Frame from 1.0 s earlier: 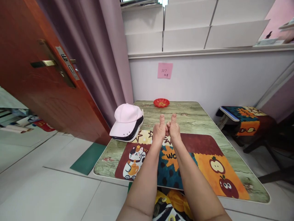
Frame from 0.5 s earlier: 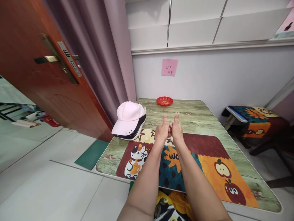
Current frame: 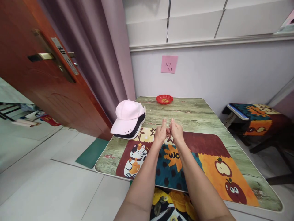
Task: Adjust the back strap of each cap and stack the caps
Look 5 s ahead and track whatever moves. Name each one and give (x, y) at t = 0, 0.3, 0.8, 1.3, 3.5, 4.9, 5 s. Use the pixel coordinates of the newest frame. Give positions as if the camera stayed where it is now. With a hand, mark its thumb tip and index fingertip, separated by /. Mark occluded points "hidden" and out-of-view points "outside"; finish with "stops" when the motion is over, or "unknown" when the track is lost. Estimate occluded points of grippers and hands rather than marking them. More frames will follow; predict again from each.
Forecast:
pink baseball cap: (127, 116) (127, 116) (127, 116) (128, 116) (169, 129) (166, 137) (166, 137)
left hand: (164, 120)/(169, 133) (165, 129)/(165, 136) (142, 125)/(143, 127) (129, 126)/(132, 126) (158, 123)/(165, 124) (146, 126)/(159, 121) (146, 126)/(159, 121)

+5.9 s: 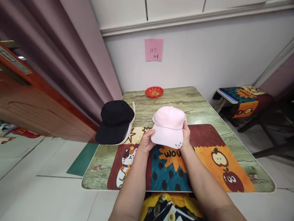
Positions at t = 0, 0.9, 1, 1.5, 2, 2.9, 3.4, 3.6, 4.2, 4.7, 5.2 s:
pink baseball cap: (169, 126) (160, 114) (160, 114) (163, 111) (165, 109) (158, 125) (156, 123) (156, 123) (160, 125) stops
left hand: (155, 130)/(158, 128) (154, 128)/(151, 121) (153, 128)/(152, 121) (155, 127)/(152, 123) (138, 124)/(150, 120) (135, 125)/(148, 118) (144, 125)/(148, 120) (145, 125)/(148, 119) (153, 128)/(145, 119) (156, 129)/(152, 121) (156, 135)/(156, 121)
right hand: (183, 120)/(176, 118) (169, 125)/(169, 118) (168, 125)/(167, 120) (167, 127)/(169, 120) (168, 127)/(170, 126) unknown

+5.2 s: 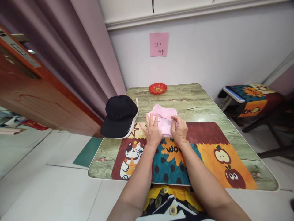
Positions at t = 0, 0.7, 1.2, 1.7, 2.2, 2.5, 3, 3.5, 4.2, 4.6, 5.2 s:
left hand: (159, 130)/(158, 116) (159, 128)/(159, 125) (157, 127)/(156, 124) (158, 126)/(157, 125) (157, 129)/(157, 125) (158, 128)/(158, 126) (156, 124)/(156, 122) (156, 122)/(154, 120) (162, 125)/(163, 121) (159, 124)/(159, 120) (161, 125)/(161, 121)
right hand: (174, 122)/(171, 119) (167, 124)/(163, 122) (166, 127)/(166, 124) (166, 124)/(166, 125) (170, 123)/(166, 120) (167, 125)/(162, 122) (166, 130)/(159, 126) (163, 130)/(160, 128) (169, 120)/(167, 122) (166, 121)/(165, 123) (166, 121)/(165, 125)

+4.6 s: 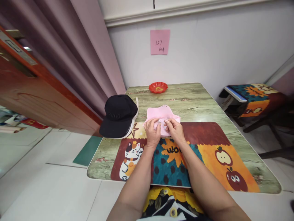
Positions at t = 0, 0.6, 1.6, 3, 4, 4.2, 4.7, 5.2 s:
left hand: (159, 124)/(159, 120) (161, 125)/(161, 121) (162, 126)/(163, 122) (162, 127)/(163, 124) (163, 128)/(163, 124) (163, 128)/(164, 124) (162, 126)/(164, 124) (162, 126)/(161, 128)

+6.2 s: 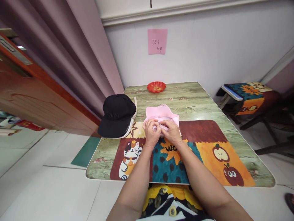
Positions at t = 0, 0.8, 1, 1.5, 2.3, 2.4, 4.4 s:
pink baseball cap: (161, 119) (161, 119) (159, 120) (162, 122) (164, 128) (164, 128) (166, 132)
left hand: (158, 126)/(158, 127) (152, 123)/(153, 124) (148, 123)/(149, 123) (150, 118)/(151, 120) (157, 127)/(157, 129) (157, 127)/(157, 129) (163, 129)/(166, 124)
right hand: (161, 128)/(159, 124) (160, 126)/(161, 119) (163, 126)/(164, 120) (171, 120)/(172, 126) (162, 130)/(160, 122) (161, 130)/(159, 124) (170, 134)/(170, 134)

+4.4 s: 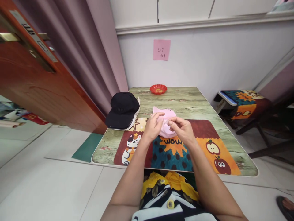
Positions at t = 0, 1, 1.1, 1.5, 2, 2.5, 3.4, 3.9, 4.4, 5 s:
left hand: (162, 120)/(166, 116) (169, 126)/(166, 125) (169, 126)/(166, 125) (171, 126)/(169, 122) (171, 126)/(170, 121) (170, 126)/(172, 122) (170, 125)/(171, 122) stops
right hand: (168, 122)/(168, 123) (173, 119)/(173, 124) (171, 122)/(172, 125) (172, 122)/(174, 126) (174, 124)/(176, 126) (174, 124)/(176, 127) (172, 123)/(173, 126) (171, 123)/(172, 123) (173, 124)/(172, 126) (170, 124)/(171, 126)

